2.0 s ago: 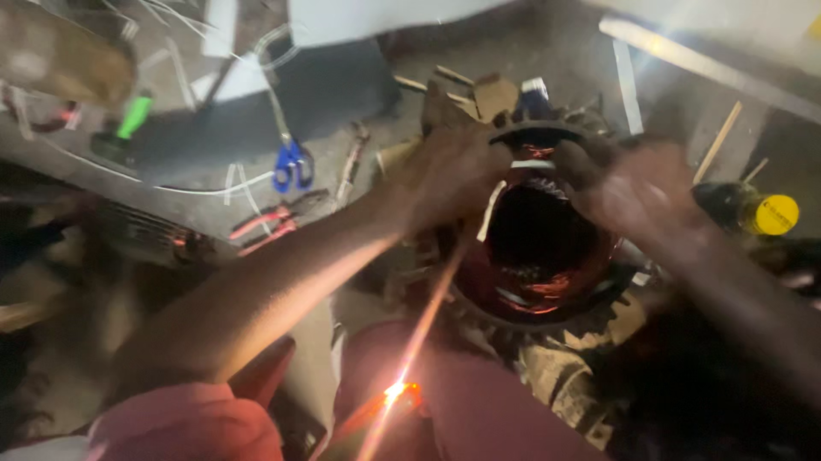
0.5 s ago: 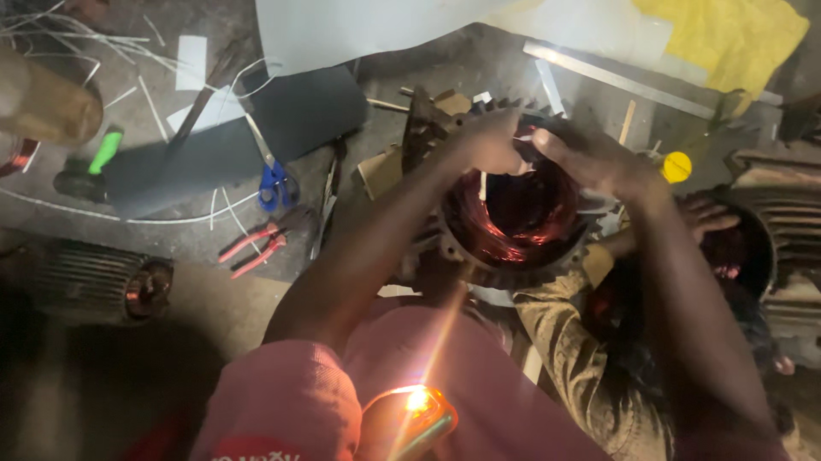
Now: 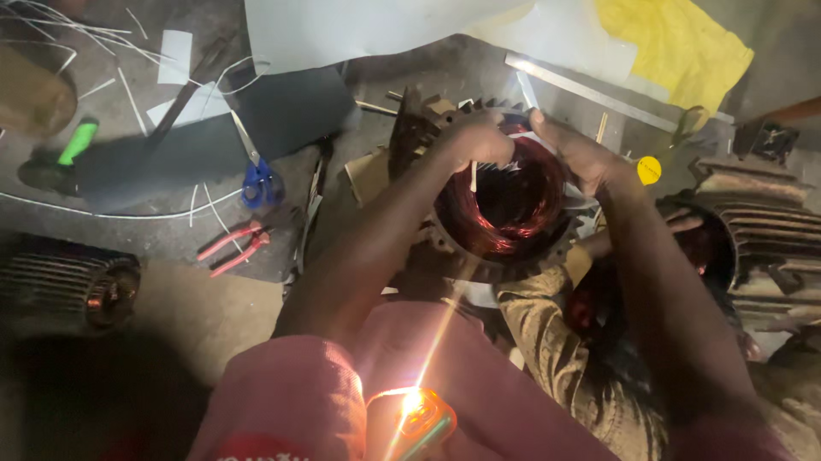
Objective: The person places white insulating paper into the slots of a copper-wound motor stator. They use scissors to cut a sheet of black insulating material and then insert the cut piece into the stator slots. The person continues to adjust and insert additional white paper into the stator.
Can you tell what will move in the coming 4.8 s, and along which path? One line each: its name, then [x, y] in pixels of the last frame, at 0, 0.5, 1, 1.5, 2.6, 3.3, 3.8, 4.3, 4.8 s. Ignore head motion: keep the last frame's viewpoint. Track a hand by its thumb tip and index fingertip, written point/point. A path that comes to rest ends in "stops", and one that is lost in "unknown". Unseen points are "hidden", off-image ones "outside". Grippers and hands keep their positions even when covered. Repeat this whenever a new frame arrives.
wide black insulating sheet: [224, 138] [224, 138] [224, 138] [224, 138] [224, 138] [224, 138] [224, 138] [228, 147] [210, 148]
curved white insulating paper: [526, 136] [530, 117] [552, 146] [574, 185] [505, 163] [507, 137] hidden hidden hidden
left hand: [505, 162]/[508, 137] [512, 148]/[515, 128] [519, 159]/[524, 144] [517, 150]/[521, 141] [482, 164]/[474, 170] [277, 194]/[271, 193] [180, 255]/[159, 257] [155, 232]/[142, 240] [153, 233]/[141, 224]
right hand: [534, 113]/[508, 126] [518, 112]/[524, 111] [547, 105]/[518, 120] [545, 98]/[515, 118] [520, 157]/[523, 157] [549, 184]/[559, 169] [330, 299]/[327, 283] [243, 275]/[235, 259] [262, 201]/[277, 174]

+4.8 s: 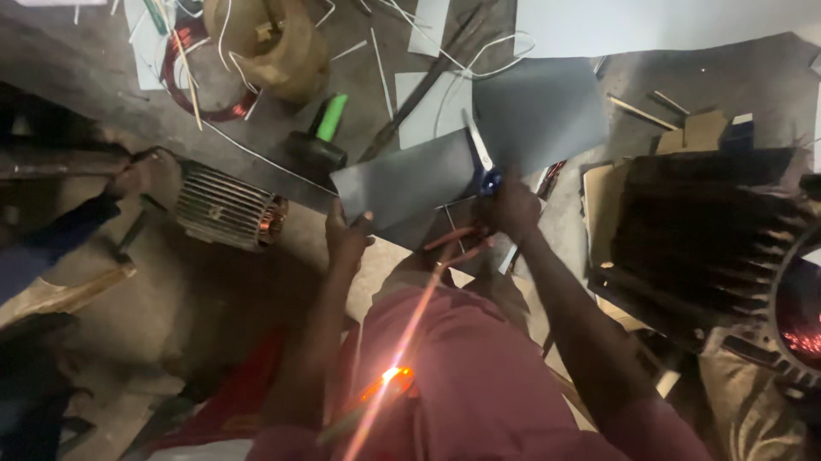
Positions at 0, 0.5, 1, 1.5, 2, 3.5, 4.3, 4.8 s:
blue-handled scissors: [488, 166] [509, 252] [503, 221] [498, 221] [496, 220] [510, 191] [531, 159] [489, 246]
wide black insulating sheet: [475, 145] [476, 152] [472, 152] [474, 151] [475, 149] [469, 147] [548, 135] [548, 135]
black insulating strip: hidden hidden hidden hidden hidden hidden [455, 150] [429, 112]
left hand: [373, 205]/[354, 188] [356, 207]/[334, 178] [349, 205]/[327, 177] [349, 206]/[329, 179] [351, 205]/[330, 178] [339, 200]/[311, 184] [436, 203]/[437, 184] [429, 176]/[425, 156]
right hand: [476, 187]/[494, 159] [517, 269]/[503, 247] [509, 231]/[489, 212] [503, 231]/[486, 215] [488, 241]/[482, 219] [493, 204]/[497, 182] [500, 191]/[511, 163] [474, 284]/[477, 247]

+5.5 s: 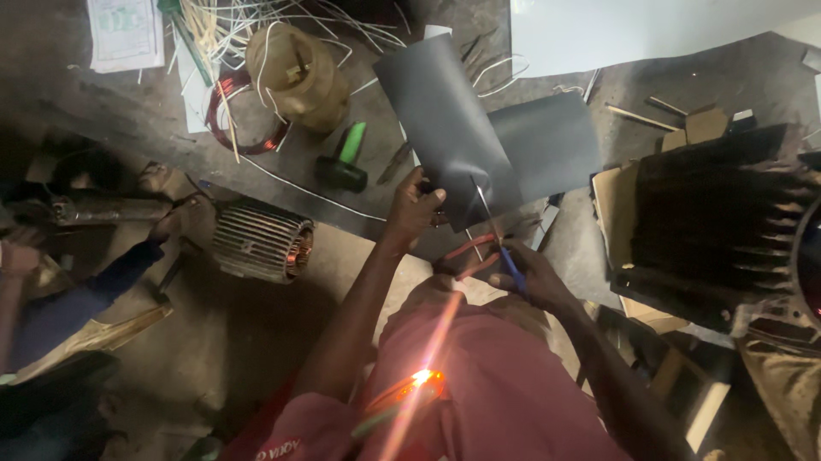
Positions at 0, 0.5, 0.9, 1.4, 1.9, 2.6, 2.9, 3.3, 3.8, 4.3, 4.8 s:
blue-handled scissors: [500, 246] [501, 249] [503, 240] [501, 251] [495, 228] [491, 198] [474, 181] [462, 180] [491, 183] stops
black insulating strip: [445, 132] [454, 133] [479, 147] [471, 158] [473, 173] [473, 200] [462, 205] [423, 199] [565, 175] outside [796, 187]
left hand: [446, 190]/[445, 171] [453, 192]/[449, 174] [488, 214]/[476, 187] [471, 182]/[459, 164] [477, 189]/[468, 168] [473, 164]/[461, 145] [463, 172]/[454, 152] [412, 169]/[400, 157] [558, 167]/[532, 115] outside [752, 204]/[746, 204]
right hand: [489, 280]/[492, 249] [487, 279]/[493, 246] [493, 268]/[499, 245] [488, 278]/[505, 243] [488, 262]/[496, 229] [492, 228]/[490, 199] [480, 211]/[477, 180] [457, 204]/[463, 171] [624, 242]/[626, 218] outside outside/[814, 205]

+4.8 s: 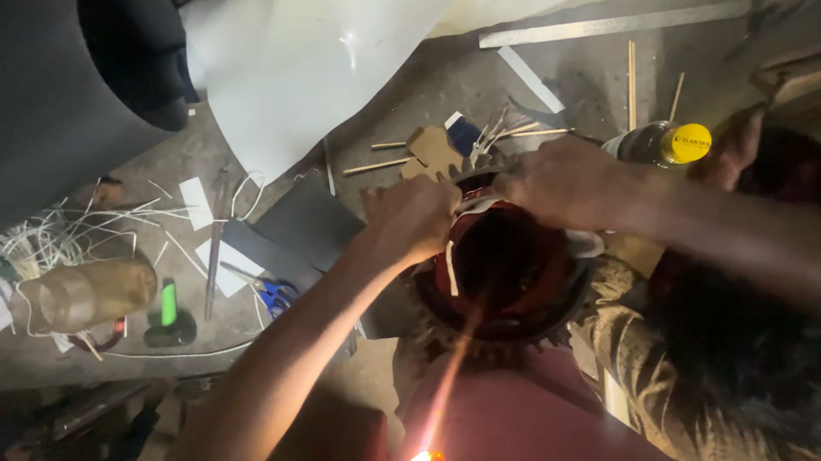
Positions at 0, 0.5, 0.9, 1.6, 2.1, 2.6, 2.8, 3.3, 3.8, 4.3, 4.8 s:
black insulating strip: [477, 184] [494, 180] [481, 175] [483, 175] [541, 161] [502, 170] [488, 167] [502, 157] [561, 163] [564, 171] [490, 172]
curved white insulating paper: [485, 204] [485, 204] [485, 204] [485, 204] [485, 204] [485, 204] [485, 204] [485, 204] [485, 204] [485, 204] [440, 225]
left hand: [442, 221]/[441, 221] [452, 207]/[447, 213] [441, 213]/[449, 206] [441, 224]/[443, 213] [491, 192]/[490, 190] [488, 202]/[488, 195] [479, 212]/[476, 210] [460, 193]/[460, 190] [509, 162]/[521, 166] [532, 167]/[532, 167] [473, 197]/[473, 195]
right hand: [530, 197]/[513, 185] [555, 209]/[538, 184] [516, 192]/[485, 177] [546, 184]/[542, 172] [581, 188]/[586, 184] [530, 196]/[515, 181] [536, 231]/[534, 199] [540, 177]/[537, 161] [585, 197]/[595, 179] [610, 215]/[596, 194] [532, 188]/[522, 174]

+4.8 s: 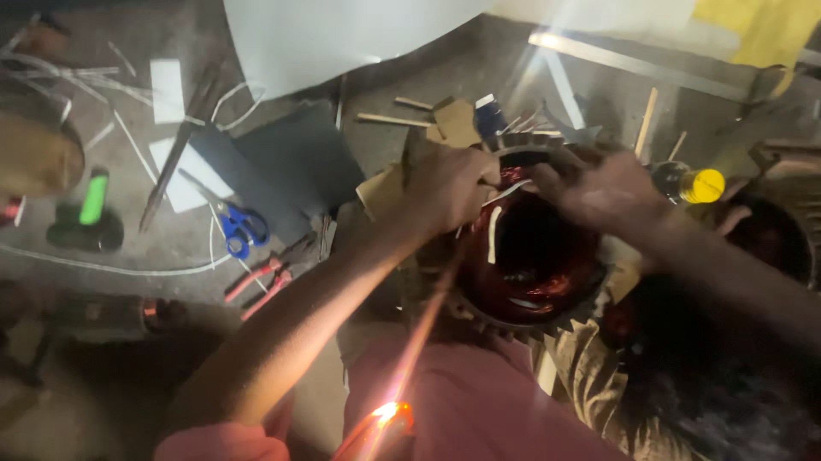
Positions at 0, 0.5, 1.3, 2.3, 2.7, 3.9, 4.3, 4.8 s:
black insulating strip: [520, 163] [553, 168] [541, 164] [550, 174] [561, 173] [507, 168] [566, 163] [565, 147]
curved white insulating paper: [516, 188] [538, 188] [540, 183] [541, 188] [559, 201] [512, 200] [566, 199] [561, 183]
left hand: [499, 182]/[499, 180] [528, 187]/[512, 183] [496, 187]/[478, 199] [508, 199]/[487, 201] [503, 177]/[505, 181] [485, 211]/[467, 208] [541, 173]/[495, 132] [540, 138]/[482, 108]
right hand: [551, 192]/[543, 176] [591, 205]/[601, 182] [569, 203]/[582, 176] [586, 216]/[600, 202] [584, 223]/[600, 170] [533, 188]/[522, 157] [591, 188]/[603, 182] [575, 181]/[586, 159]

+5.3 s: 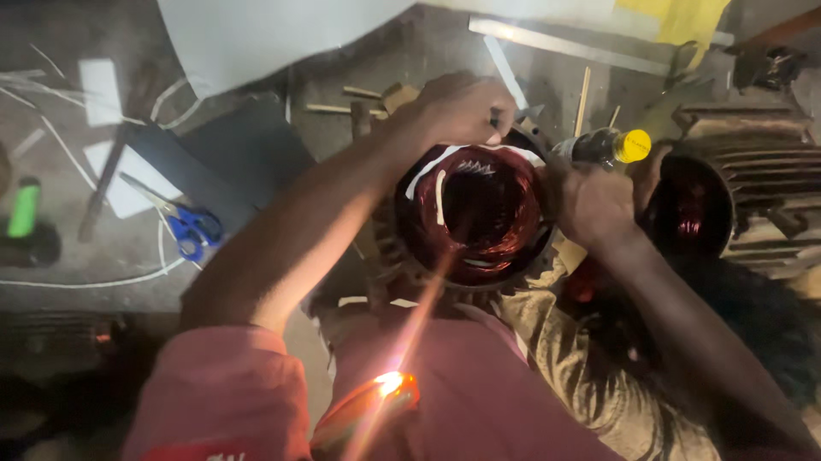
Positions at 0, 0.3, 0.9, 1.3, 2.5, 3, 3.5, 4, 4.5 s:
black insulating strip: [523, 141] [537, 145] [543, 154] [557, 153] [546, 162] [547, 174] [543, 160] [536, 155] [536, 161]
white rectangular paper sheet: hidden hidden [738, 384] [604, 303] [579, 287] [590, 270] [585, 282] [588, 296] [590, 267]
left hand: [493, 137]/[497, 131] [515, 113]/[515, 112] [510, 119]/[503, 117] [560, 113]/[529, 89] [541, 128]/[509, 87] [567, 150]/[536, 105] [549, 181]/[537, 110] [522, 163]/[497, 106] [523, 152]/[490, 90]
right hand: [551, 187]/[558, 164] [573, 205]/[558, 178] [615, 277]/[620, 266] [579, 366]/[566, 372] [559, 345]/[543, 342] [564, 329]/[550, 319] [557, 339]/[541, 335] [555, 351]/[542, 347] [553, 326]/[547, 321]

